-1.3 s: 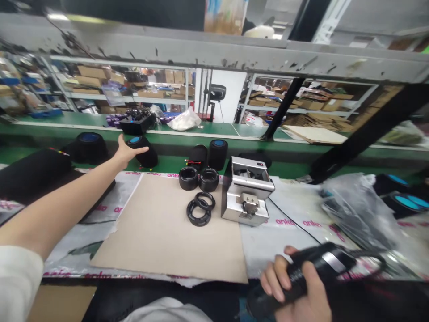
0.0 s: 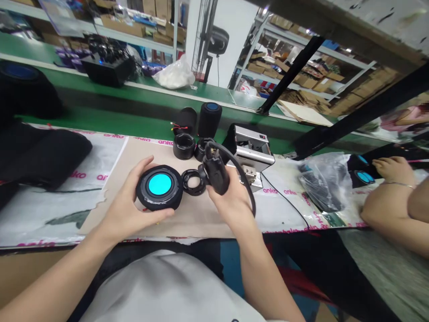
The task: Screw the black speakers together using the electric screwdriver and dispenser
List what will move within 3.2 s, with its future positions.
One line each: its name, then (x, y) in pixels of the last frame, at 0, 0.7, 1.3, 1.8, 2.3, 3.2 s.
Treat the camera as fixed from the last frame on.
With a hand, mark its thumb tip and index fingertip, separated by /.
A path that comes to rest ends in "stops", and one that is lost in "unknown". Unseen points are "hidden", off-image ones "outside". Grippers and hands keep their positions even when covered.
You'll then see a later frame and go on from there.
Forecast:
black speaker with cyan end: (160, 188) (155, 188) (162, 200) (168, 209) (160, 195) (166, 198)
black electric screwdriver: (215, 168) (240, 202) (244, 208) (217, 205) (218, 217) (216, 211)
left hand: (173, 206)/(154, 156) (168, 220)/(153, 156) unknown
right hand: (210, 186)/(214, 174) (228, 218)/(235, 205) (229, 219)/(236, 208) (217, 222)/(216, 196) (228, 228)/(214, 202) (203, 224)/(216, 210)

